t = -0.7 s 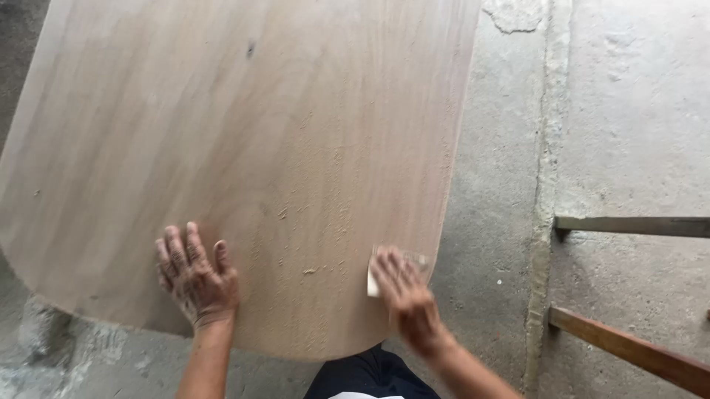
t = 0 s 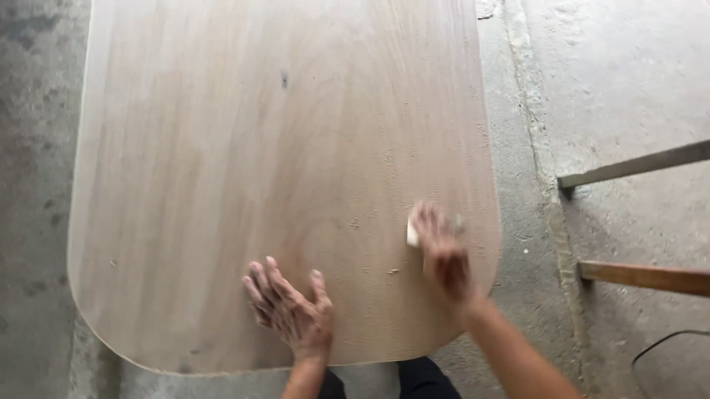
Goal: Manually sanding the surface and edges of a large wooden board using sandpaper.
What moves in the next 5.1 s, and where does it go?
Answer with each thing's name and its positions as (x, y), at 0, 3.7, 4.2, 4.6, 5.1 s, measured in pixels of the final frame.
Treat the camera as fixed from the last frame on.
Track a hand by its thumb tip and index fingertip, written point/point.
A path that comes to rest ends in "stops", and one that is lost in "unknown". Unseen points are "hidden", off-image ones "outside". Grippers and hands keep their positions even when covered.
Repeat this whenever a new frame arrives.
small piece of sandpaper, dark red with pale backing: (427, 231) (462, 205) (466, 231) (470, 253) hidden
right hand: (434, 230)/(422, 209) (451, 215)/(469, 200) (471, 258)/(455, 241) (467, 270)/(470, 250) (475, 244)/(485, 220)

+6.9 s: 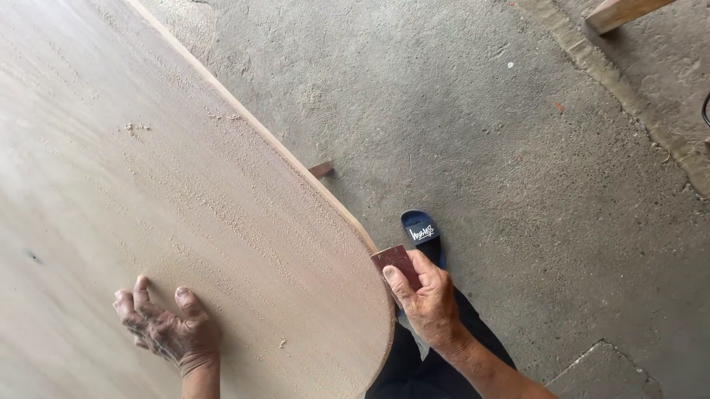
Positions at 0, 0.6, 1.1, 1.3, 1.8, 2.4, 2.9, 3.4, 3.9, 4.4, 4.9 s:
small piece of sandpaper, dark red with pale backing: (395, 267) (385, 279) (380, 265) (311, 199) (303, 173) (394, 252) (380, 230) (355, 202) (367, 218) (350, 192) (297, 134)
left hand: (184, 292)/(140, 283) (185, 294)/(142, 286) (183, 295)/(140, 288) (187, 296)/(146, 287) (189, 296)/(146, 288) (189, 292)/(146, 286) (187, 290)/(146, 285) (194, 292)/(151, 284) (197, 291)/(154, 282) (202, 284)/(160, 272) (201, 282)/(159, 270)
right hand: (386, 270)/(387, 268) (379, 271)/(381, 263) (366, 261)/(376, 253) (319, 211)/(327, 204) (312, 186)/(321, 184) (383, 259)/(384, 253) (366, 236)/(368, 235) (351, 216)/(354, 216) (351, 219)/(354, 216) (333, 197)/(334, 193) (295, 149)/(302, 153)

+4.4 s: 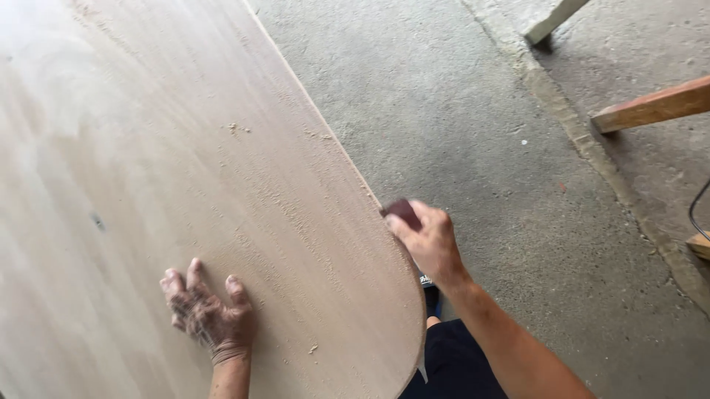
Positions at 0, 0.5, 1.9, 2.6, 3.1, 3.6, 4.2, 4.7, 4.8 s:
small piece of sandpaper, dark red with pale backing: (401, 215) (356, 156) (321, 103) (322, 101) (400, 213) (404, 224) (402, 228) (433, 336) (435, 355)
left hand: (232, 284)/(193, 267) (232, 282)/(193, 264) (236, 287)/(194, 271) (235, 284)/(196, 269) (231, 279)/(189, 261) (232, 281)/(191, 264) (231, 290)/(191, 273) (222, 295)/(179, 279) (223, 294)/(180, 279)
right hand: (385, 218)/(384, 214) (352, 169)/(356, 174) (314, 113)/(316, 111) (305, 97)/(306, 92) (383, 207)/(383, 202) (383, 213)/(383, 211) (399, 241)/(402, 242) (422, 323)/(421, 318) (428, 343)/(429, 335)

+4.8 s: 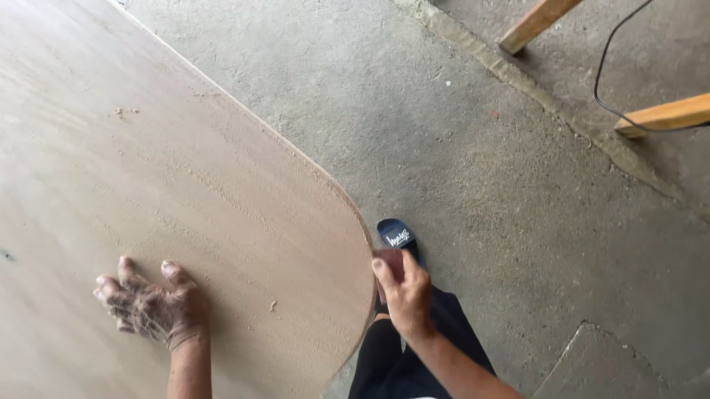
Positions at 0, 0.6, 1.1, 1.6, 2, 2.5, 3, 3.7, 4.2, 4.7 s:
small piece of sandpaper, dark red with pale backing: (388, 267) (388, 269) (419, 308) (355, 370) (310, 328) (329, 332) outside outside stops
left hand: (170, 269)/(120, 263) (165, 276)/(114, 273) (188, 389)/(146, 380) outside/(160, 394) (203, 392)/(162, 388) outside outside outside outside outside
right hand: (377, 255)/(380, 253) (375, 282)/(375, 276) (421, 299)/(411, 298) (348, 380)/(364, 373) (311, 326)/(313, 326) (331, 335)/(310, 331) outside outside outside outside

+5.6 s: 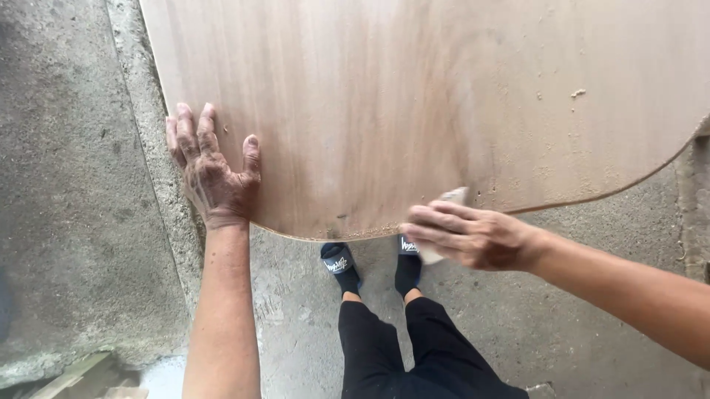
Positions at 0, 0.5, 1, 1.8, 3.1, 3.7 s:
small piece of sandpaper, dark red with pale backing: (442, 225) (437, 231) (412, 241) (333, 244) (384, 243) (442, 216)
left hand: (253, 141)/(209, 111) (255, 141)/(213, 111) (257, 141)/(214, 111) (249, 142)/(219, 109) (272, 142)/(243, 99) (269, 134)/(236, 84)
right hand: (432, 246)/(403, 241) (428, 247)/(396, 244) (403, 248)/(370, 248) (353, 258)/(316, 250) (372, 250)/(358, 235) (450, 236)/(453, 210)

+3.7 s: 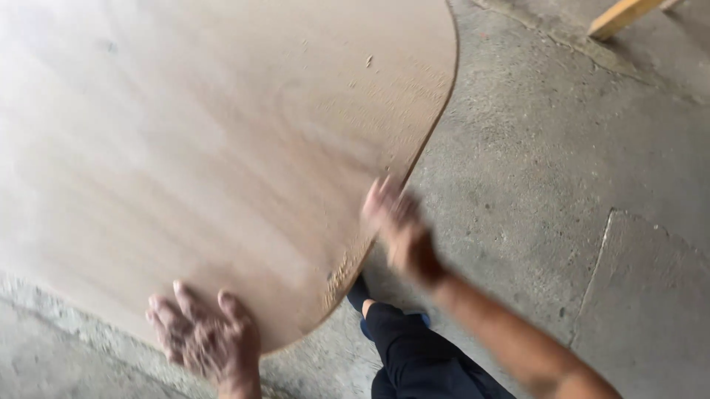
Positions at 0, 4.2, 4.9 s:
left hand: (221, 290)/(170, 286) (220, 194)/(206, 142) (236, 180)/(211, 131)
right hand: (394, 216)/(375, 200) (343, 254)/(355, 233) (305, 315)/(324, 292)

